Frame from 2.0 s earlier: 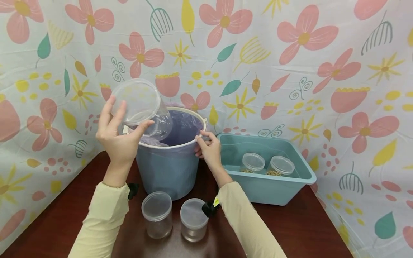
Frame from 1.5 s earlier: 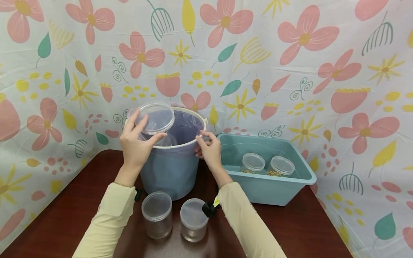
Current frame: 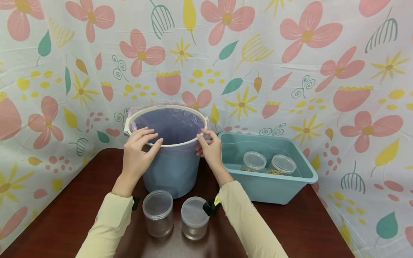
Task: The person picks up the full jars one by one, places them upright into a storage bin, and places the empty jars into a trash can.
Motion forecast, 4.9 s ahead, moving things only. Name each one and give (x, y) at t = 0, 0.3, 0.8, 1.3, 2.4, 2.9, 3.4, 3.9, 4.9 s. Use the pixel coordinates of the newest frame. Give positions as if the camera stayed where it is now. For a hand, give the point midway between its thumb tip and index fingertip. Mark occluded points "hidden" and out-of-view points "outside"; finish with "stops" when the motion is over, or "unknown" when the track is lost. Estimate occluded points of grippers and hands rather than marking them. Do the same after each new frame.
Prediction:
empty clear plastic jar with lid: (158, 214) (158, 214) (158, 214) (158, 214) (158, 214) (158, 214) (159, 214) (159, 208) (155, 182)
left hand: (166, 138) (165, 145) (165, 161) (176, 179) (183, 202) (179, 204) (178, 205) (176, 199) (169, 172)

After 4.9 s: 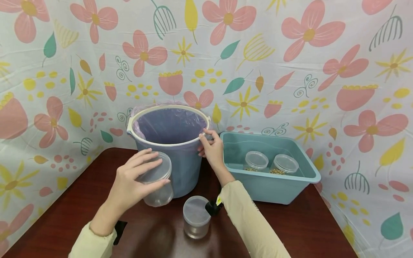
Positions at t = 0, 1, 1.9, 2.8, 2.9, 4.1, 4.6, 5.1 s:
empty clear plastic jar with lid: (156, 179) (151, 131) (160, 125) (168, 139) hidden hidden hidden hidden
left hand: (171, 171) (157, 117) (170, 120) (179, 133) (179, 133) (179, 150) (184, 167) (198, 194)

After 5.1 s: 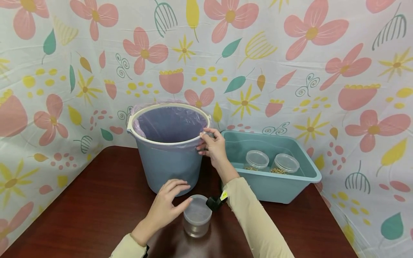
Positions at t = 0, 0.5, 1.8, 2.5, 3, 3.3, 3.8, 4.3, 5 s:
empty clear jar with frosted lid: (197, 216) (197, 216) (195, 216) (190, 204) (184, 193) (180, 185) (173, 163) (155, 124) (165, 125)
left hand: (198, 193) (205, 205) (207, 212) (200, 200) (193, 189) (190, 181) (179, 161) (160, 123) (174, 127)

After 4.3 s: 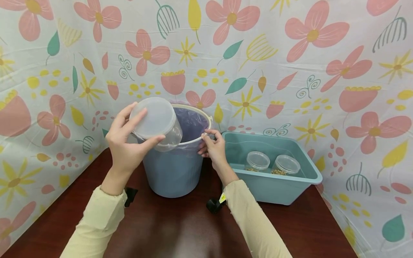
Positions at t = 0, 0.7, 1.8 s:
empty clear jar with frosted lid: (158, 125) (167, 126) hidden
left hand: (162, 124) (176, 127) (177, 135)

